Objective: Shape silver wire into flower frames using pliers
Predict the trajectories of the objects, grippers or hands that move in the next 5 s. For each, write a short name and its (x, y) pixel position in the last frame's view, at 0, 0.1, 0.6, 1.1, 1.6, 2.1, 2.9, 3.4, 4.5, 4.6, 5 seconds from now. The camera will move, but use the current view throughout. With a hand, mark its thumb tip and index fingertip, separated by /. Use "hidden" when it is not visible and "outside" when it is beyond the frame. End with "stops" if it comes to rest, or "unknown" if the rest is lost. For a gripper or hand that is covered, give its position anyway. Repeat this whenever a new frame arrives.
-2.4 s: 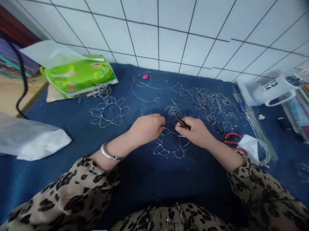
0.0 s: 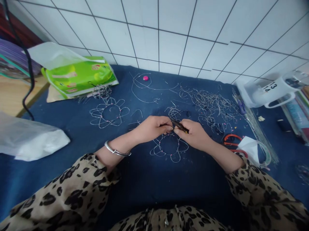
dark metal pliers: (180, 126) (181, 126) (179, 133) (179, 133) (186, 129) (181, 132) stops
right hand: (177, 130)/(183, 134) (178, 131)/(183, 133) (188, 136)/(189, 137) (188, 136)/(188, 136) (192, 132)/(194, 132) (189, 132)/(190, 134) (192, 131)/(192, 134) (191, 133)/(190, 135) (189, 134)/(189, 135) stops

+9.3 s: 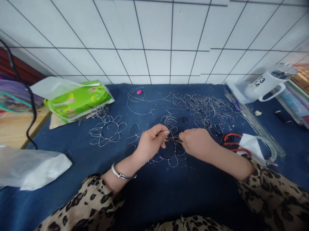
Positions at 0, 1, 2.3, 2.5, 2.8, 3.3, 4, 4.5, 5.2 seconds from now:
left hand: (168, 132)/(169, 136) (167, 138)/(168, 130) (167, 138)/(168, 133) (167, 139)/(168, 133) (166, 139)/(168, 133) (165, 140)/(169, 134) (165, 139)/(169, 134) (166, 138)/(168, 133) (167, 138)/(167, 131)
right hand: (183, 140)/(185, 141) (184, 139)/(186, 140) (188, 133)/(188, 137) (187, 134)/(187, 137) (186, 134)/(187, 138) (186, 136)/(186, 139) stops

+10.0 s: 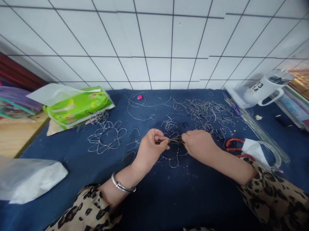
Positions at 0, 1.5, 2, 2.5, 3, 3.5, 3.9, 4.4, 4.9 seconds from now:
dark metal pliers: (178, 139) (178, 140) (177, 140) (185, 132) (185, 137) (184, 138) (185, 145) (185, 141) (187, 142)
left hand: (169, 140)/(164, 136) (169, 141)/(165, 136) (168, 142)/(165, 137) (168, 140)/(164, 135) (167, 139)/(163, 134) (167, 139)/(166, 135) (166, 140)/(165, 136) (168, 140)/(167, 136) (170, 141)/(170, 138)
right hand: (187, 141)/(187, 143) (184, 141)/(186, 142) (184, 142)/(186, 141) (189, 137)/(193, 136) (189, 141)/(194, 140) (188, 142)/(194, 141) (190, 148)/(195, 148) (189, 144)/(194, 144) (187, 146)/(197, 147)

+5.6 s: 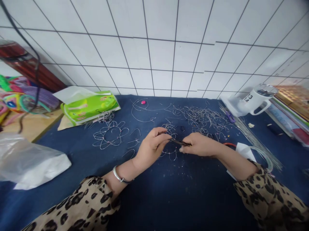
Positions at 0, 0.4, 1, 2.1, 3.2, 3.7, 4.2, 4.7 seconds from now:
dark metal pliers: (181, 142) (185, 140) (182, 134) (176, 138) stops
silver wire flower frame: (168, 144) (166, 143) (169, 147) (169, 154) (171, 154) (173, 155) stops
left hand: (166, 140)/(173, 137) (164, 136)/(168, 137) (167, 137)/(168, 138) (172, 143)/(171, 143) (170, 142)/(169, 143) (170, 146)/(169, 146) (170, 144)/(169, 148) (168, 146)/(169, 150)
right hand: (181, 151)/(191, 151) (185, 147)/(190, 148) (177, 140)/(178, 141) (176, 145)/(176, 147) (179, 146)/(179, 148) stops

